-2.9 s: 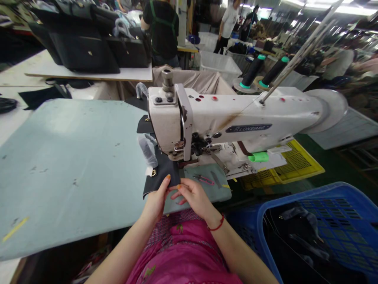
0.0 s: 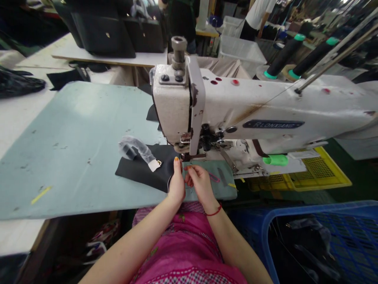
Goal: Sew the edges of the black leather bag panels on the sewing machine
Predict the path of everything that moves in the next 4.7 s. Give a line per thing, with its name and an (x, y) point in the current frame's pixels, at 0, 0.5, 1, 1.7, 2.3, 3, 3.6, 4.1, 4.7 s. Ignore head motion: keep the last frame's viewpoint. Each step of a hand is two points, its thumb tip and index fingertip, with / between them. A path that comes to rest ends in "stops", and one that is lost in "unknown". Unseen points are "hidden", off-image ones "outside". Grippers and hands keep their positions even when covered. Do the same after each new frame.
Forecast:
black leather bag panel with plastic-wrapped handle: (149, 166) (150, 164) (147, 172) (153, 171) (144, 174) (140, 170) (143, 164) (142, 164) (143, 158)
left hand: (180, 158)/(188, 165) (153, 176)/(153, 156) (170, 177)/(170, 151) (164, 172)/(166, 166) (162, 171)/(162, 167) (162, 163)/(166, 155) (162, 158)/(166, 149) (161, 153)/(162, 153) (162, 145)/(161, 142)
right hand: (188, 167)/(185, 172) (175, 155)/(179, 169) (180, 157)/(186, 169) (183, 166)/(188, 178) (182, 166)/(186, 178) (181, 158)/(186, 170) (182, 159)/(185, 171) (182, 166)/(180, 178) (180, 154)/(177, 165)

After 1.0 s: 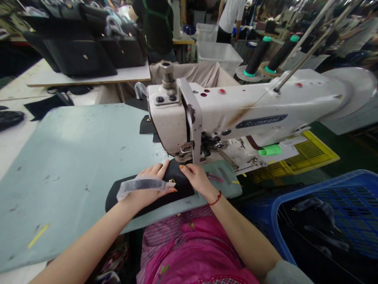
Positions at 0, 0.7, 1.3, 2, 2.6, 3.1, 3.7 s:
black leather bag panel with plastic-wrapped handle: (151, 188) (157, 185) (148, 190) (144, 187) (146, 180) (144, 181) (144, 174)
left hand: (175, 187)/(170, 161) (168, 183)/(169, 178) (166, 183)/(165, 179) (165, 175)/(167, 166) (164, 171)/(165, 161) (162, 166)/(163, 165) (160, 157)/(159, 154)
right hand: (181, 166)/(189, 177) (186, 174)/(193, 184) (185, 174)/(191, 186) (183, 166)/(189, 177) (183, 167)/(189, 179) (184, 174)/(185, 186) (181, 163)/(180, 174)

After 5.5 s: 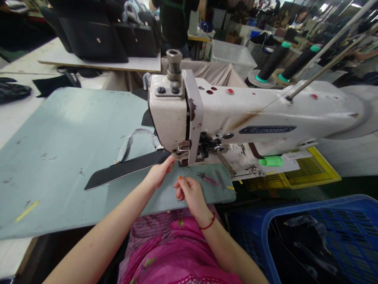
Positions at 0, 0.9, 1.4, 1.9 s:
black leather bag panel with plastic-wrapped handle: (130, 168) (134, 194) (138, 194) (167, 211)
left hand: (176, 156)/(172, 164) (169, 176)/(172, 175) unknown
right hand: (179, 176)/(175, 188) (180, 165)/(174, 173) (169, 160)/(168, 175) (174, 164)/(180, 176)

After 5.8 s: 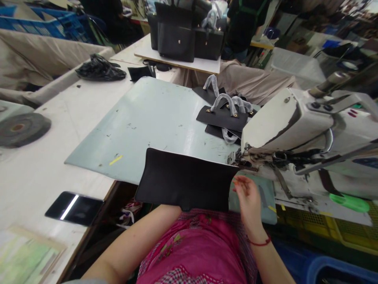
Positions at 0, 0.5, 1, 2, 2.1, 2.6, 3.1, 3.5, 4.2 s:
black leather bag panel with plastic-wrapped handle: hidden (186, 180) (195, 163) (173, 194) (181, 188) (205, 145) stops
right hand: (237, 183)/(239, 178) (192, 212)/(187, 204) (217, 172)/(211, 172) (220, 204)/(210, 203) (226, 203)/(216, 203) (215, 209)/(209, 209) (227, 223)/(221, 219) outside/(300, 268) outside

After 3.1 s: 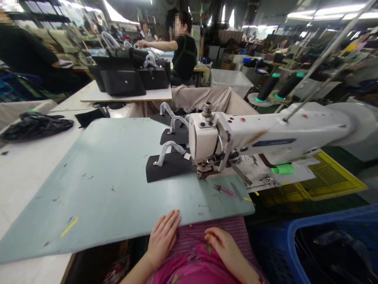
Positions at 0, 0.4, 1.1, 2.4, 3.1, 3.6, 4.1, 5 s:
bunch of black leather panels with wrapped handles: (337, 248) (337, 248) (353, 272) (340, 258) (329, 261) (334, 260) (343, 261) hidden
left hand: (170, 230)/(181, 217) (176, 233)/(184, 218) outside outside outside unknown
right hand: (209, 234)/(205, 233) (289, 249)/(277, 242) outside outside/(373, 276) (323, 270)/(314, 271) (335, 260)/(322, 254) (340, 260)/(334, 260) unknown

